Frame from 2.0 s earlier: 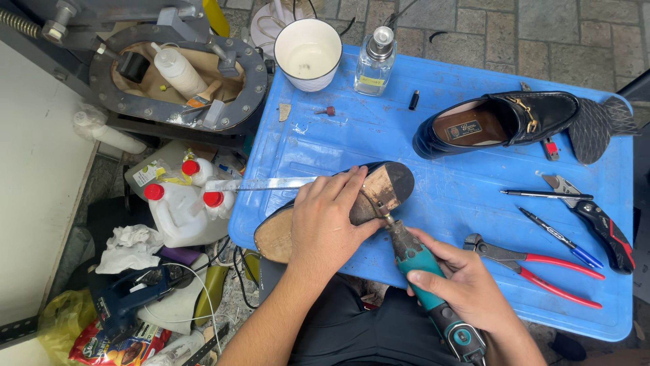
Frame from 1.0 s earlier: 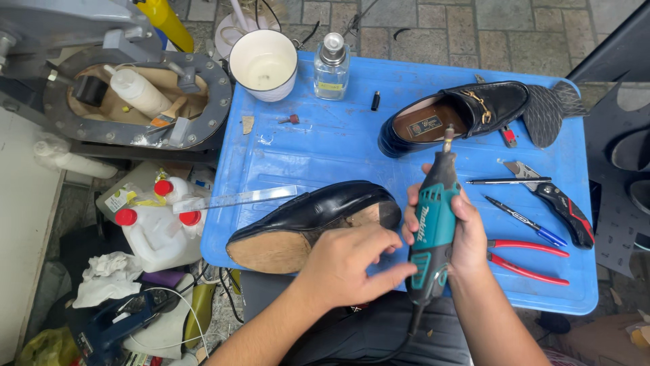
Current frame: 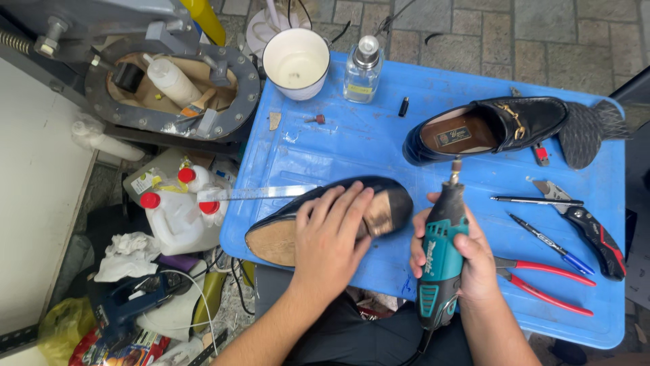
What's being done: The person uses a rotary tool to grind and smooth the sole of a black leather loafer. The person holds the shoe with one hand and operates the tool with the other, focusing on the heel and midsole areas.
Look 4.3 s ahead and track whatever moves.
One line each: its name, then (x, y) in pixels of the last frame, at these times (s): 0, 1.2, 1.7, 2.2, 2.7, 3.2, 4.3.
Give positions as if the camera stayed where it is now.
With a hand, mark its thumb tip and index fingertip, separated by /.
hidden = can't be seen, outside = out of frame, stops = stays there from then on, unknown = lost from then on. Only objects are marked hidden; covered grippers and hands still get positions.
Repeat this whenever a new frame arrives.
black leather loafer: (327, 222) (332, 197) stops
teal Makita rotary tool: (442, 249) (434, 271) (431, 272) (433, 273) (484, 242) (481, 242) (427, 257)
left hand: (372, 237)/(365, 185) (415, 194)/(444, 201) (410, 194)/(431, 206) (409, 187)/(440, 191) (450, 326)/(444, 249) (430, 307)/(423, 237) (364, 216)/(348, 154)
right hand: (462, 237)/(433, 195) (449, 265)/(408, 228) (443, 265)/(405, 226) (444, 265)/(405, 227) (522, 235)/(495, 189) (520, 233)/(492, 190) (403, 248)/(413, 207)

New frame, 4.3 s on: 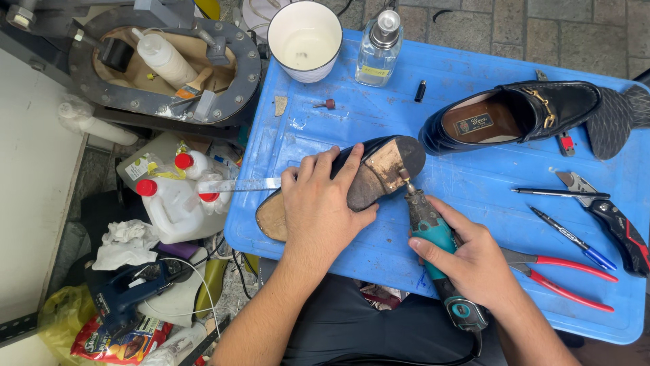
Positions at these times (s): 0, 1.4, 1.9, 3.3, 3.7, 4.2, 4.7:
teal Makita rotary tool: (439, 254) (431, 257) (434, 259) (427, 257) (429, 253) (425, 257) (424, 256)
right hand: (414, 245)/(423, 201) (409, 246)/(415, 205) (410, 248)/(416, 206) (404, 247)/(411, 207) (405, 243)/(411, 203) (402, 246)/(408, 208) (397, 244)/(402, 209)

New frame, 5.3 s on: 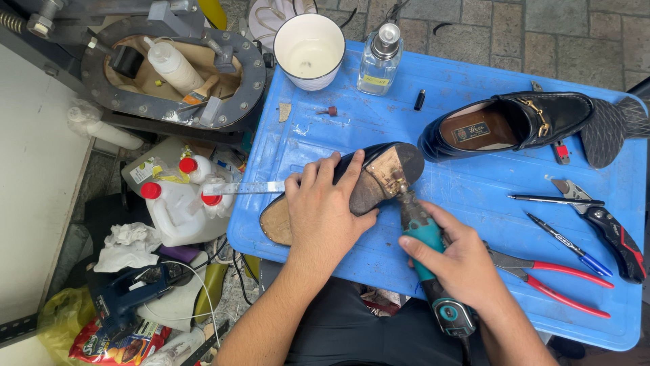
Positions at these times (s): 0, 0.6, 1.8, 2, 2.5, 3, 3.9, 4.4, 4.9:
black leather loafer: (342, 193) (343, 194) (374, 212) (375, 213) (375, 213) (376, 213) (361, 212) (356, 207) (355, 207)
teal Makita rotary tool: (428, 254) (426, 257) (433, 259) (433, 261) (430, 263) (430, 261) (451, 263) stops
left hand: (374, 216)/(357, 152) (373, 216)/(357, 152) (389, 212)/(353, 169) (389, 211)/(353, 170) (388, 210)/(353, 171) (388, 210)/(355, 171) (372, 214)/(373, 165) (394, 224)/(384, 155) (393, 224)/(386, 155)
right hand: (401, 243)/(410, 206) (400, 246)/(408, 209) (413, 247)/(422, 214) (413, 246)/(422, 217) (409, 246)/(416, 216) (410, 245)/(416, 215) (427, 251)/(436, 215) stops

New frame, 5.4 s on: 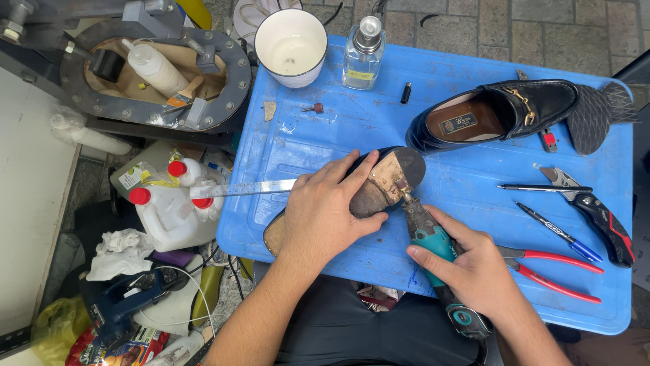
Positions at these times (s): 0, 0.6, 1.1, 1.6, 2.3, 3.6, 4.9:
teal Makita rotary tool: (438, 260) (437, 259) (440, 259) (436, 260) (432, 267) (433, 271) (425, 271)
right hand: (413, 254)/(422, 212) (411, 251)/(420, 211) (416, 252)/(425, 212) (410, 252)/(420, 213) (411, 263)/(418, 222) (411, 265)/(419, 223) (403, 269)/(408, 227)

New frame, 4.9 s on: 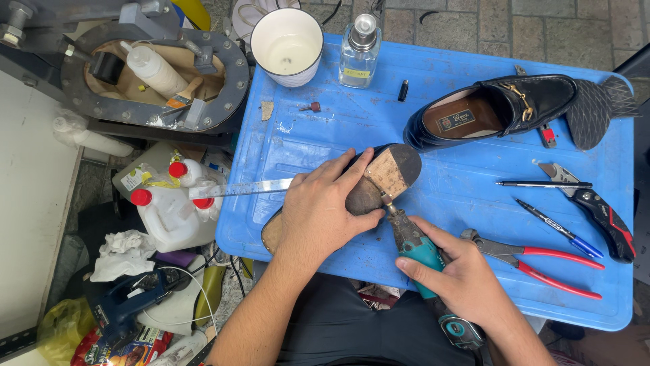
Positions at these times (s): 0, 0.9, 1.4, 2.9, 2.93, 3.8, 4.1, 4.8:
teal Makita rotary tool: (425, 268) (431, 268) (424, 272) (428, 268) (429, 267) (430, 268) (429, 268) (432, 257)
right hand: (402, 266)/(407, 224) (410, 263)/(415, 223) (401, 268)/(405, 227) (406, 263)/(414, 223) (406, 263)/(413, 223) (407, 261)/(414, 221) (409, 262)/(413, 222) (409, 247)/(417, 209)

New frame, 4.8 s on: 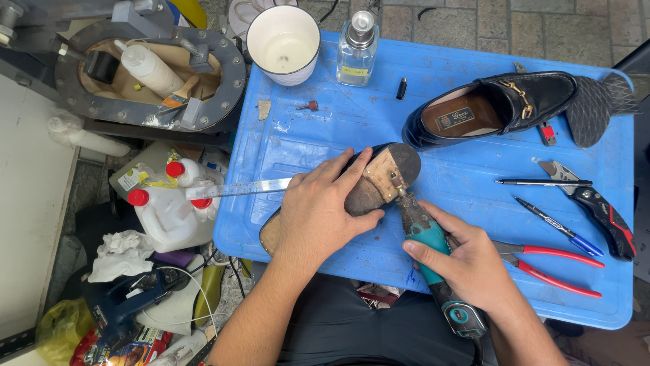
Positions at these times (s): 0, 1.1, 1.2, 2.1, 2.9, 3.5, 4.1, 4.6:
teal Makita rotary tool: (432, 257) (450, 245) (448, 245) (452, 243) (450, 247) (447, 257) (449, 252) (457, 226)
left hand: (380, 219)/(367, 149) (380, 220)/(391, 184) (379, 221)/(394, 182) (385, 202)/(387, 163) (390, 181)/(392, 151) (431, 186)/(441, 173) (420, 182)/(415, 163) (435, 315)/(415, 251)
right hand: (408, 247)/(416, 209) (443, 232)/(438, 189) (443, 231)/(436, 190) (447, 226)/(443, 187) (444, 233)/(438, 191) (441, 248)/(429, 204) (448, 239)/(435, 198) (481, 213)/(471, 175)

